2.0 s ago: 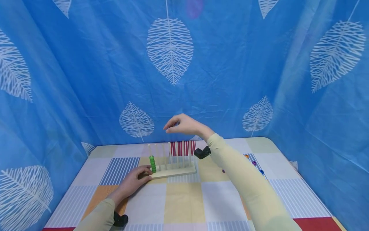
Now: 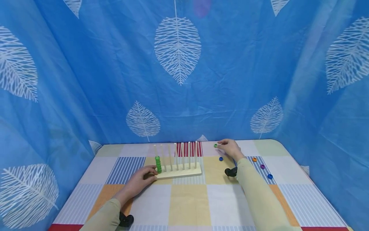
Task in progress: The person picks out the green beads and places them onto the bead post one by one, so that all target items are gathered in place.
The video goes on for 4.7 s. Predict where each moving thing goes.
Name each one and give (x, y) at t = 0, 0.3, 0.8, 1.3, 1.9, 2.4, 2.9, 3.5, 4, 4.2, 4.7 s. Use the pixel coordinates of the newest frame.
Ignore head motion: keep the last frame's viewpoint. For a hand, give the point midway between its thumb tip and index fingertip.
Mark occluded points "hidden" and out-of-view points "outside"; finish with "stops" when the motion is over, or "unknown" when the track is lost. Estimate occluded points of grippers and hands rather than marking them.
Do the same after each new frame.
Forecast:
small green bead: (216, 146) (216, 146) (215, 146) (215, 146) (215, 146) (216, 146) (213, 140) (205, 132) (194, 131) (188, 132) (173, 135)
right hand: (219, 145) (218, 146) (218, 146) (218, 147) (218, 147) (218, 146) (214, 141) (207, 133) (195, 132) (189, 133) (175, 136)

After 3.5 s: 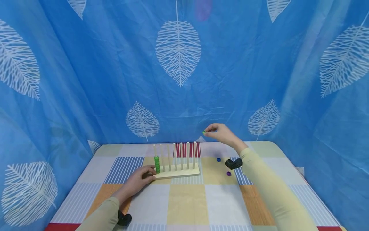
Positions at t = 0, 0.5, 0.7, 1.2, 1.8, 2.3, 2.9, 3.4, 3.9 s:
small green bead: (204, 133) (193, 131) (187, 132) (173, 135) (161, 138) (157, 139) (154, 142) (154, 144) (156, 155)
right hand: (206, 134) (194, 132) (188, 133) (175, 136) (163, 139) (158, 140) (155, 141) (155, 144) unknown

